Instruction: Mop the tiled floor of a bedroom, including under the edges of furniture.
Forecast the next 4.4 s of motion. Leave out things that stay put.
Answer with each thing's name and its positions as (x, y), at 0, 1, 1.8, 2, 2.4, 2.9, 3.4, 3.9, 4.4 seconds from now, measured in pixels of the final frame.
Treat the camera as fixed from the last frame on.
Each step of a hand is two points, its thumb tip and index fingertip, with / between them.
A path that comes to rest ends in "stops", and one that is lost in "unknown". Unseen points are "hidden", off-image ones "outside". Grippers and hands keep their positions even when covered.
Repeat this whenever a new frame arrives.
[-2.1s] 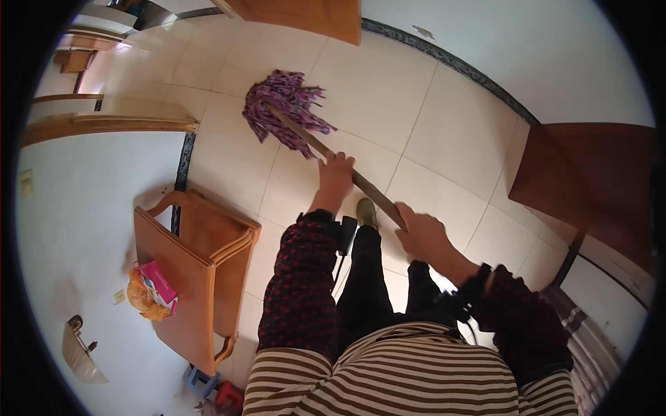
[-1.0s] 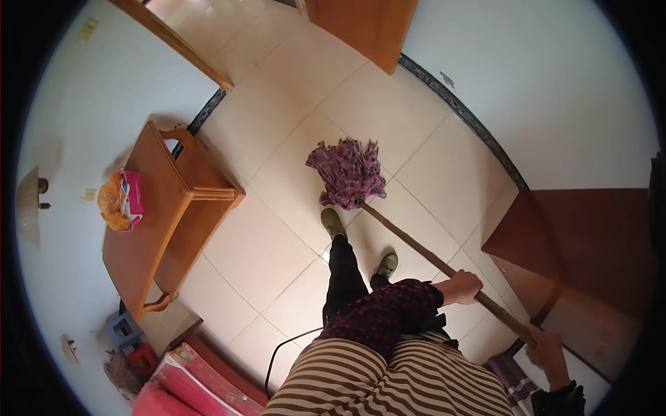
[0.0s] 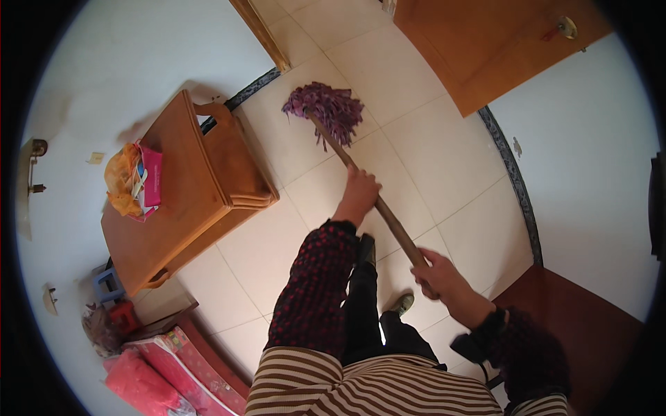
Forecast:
purple rag mop with wooden handle: (328, 137) (366, 158) (276, 71) (284, 64) (305, 35) (298, 8) outside outside outside
left hand: (375, 198)/(379, 195) (459, 257)/(458, 251) (335, 131)/(337, 124) (351, 134)/(359, 125) (356, 96)/(363, 91) (300, 124)/(300, 108) (253, 207)/(254, 201) (298, 248)/(302, 247) (431, 220)/(426, 218)
right hand: (415, 272)/(413, 253) (500, 307)/(493, 279) (355, 131)/(361, 131) (378, 139)/(384, 137) (360, 83)/(374, 93) (349, 54)/(359, 53) (336, 1)/(339, 3) outside outside

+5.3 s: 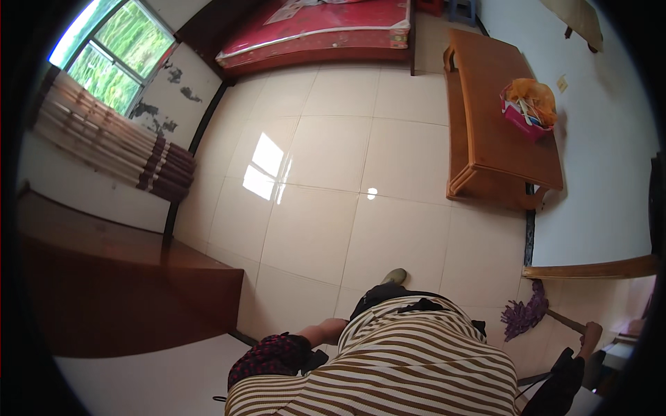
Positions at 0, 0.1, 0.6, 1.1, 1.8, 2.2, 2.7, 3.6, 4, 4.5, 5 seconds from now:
purple rag mop with wooden handle: (552, 314) (555, 312) (556, 312) (556, 313) (556, 315) (557, 315) (559, 315) (571, 338) (571, 343) (578, 331) (576, 331)
left hand: (349, 342)/(350, 334) (350, 349)/(350, 341) (351, 385)/(348, 377) (352, 382)/(350, 375) (346, 369)/(347, 362) (335, 359)/(336, 351) (311, 327)/(317, 323) (417, 307)/(419, 305) (448, 289)/(451, 289) (492, 254)/(491, 256) (507, 219)/(503, 222)
right hand: (591, 323)/(586, 330) (596, 317)/(592, 324) (606, 310)/(601, 317) (603, 317)/(599, 324) (593, 331)/(588, 337) (587, 338)/(582, 343) (576, 347)/(571, 352) (574, 369)/(570, 371) (556, 377)/(554, 378) (563, 367)/(560, 369) (546, 358)/(544, 359)

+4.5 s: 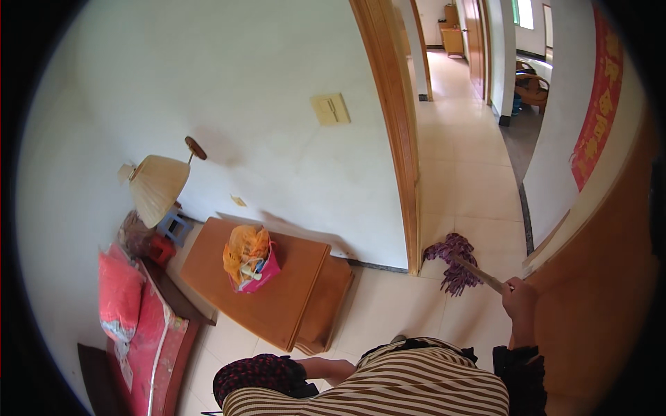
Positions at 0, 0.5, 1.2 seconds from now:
purple rag mop with wooden handle: (469, 267) (470, 270) (476, 285)
left hand: (353, 390)/(360, 381) (329, 360)/(335, 357) (478, 333)/(485, 325)
right hand: (507, 285)/(509, 286) (487, 318)/(488, 318) (483, 331)/(483, 328)

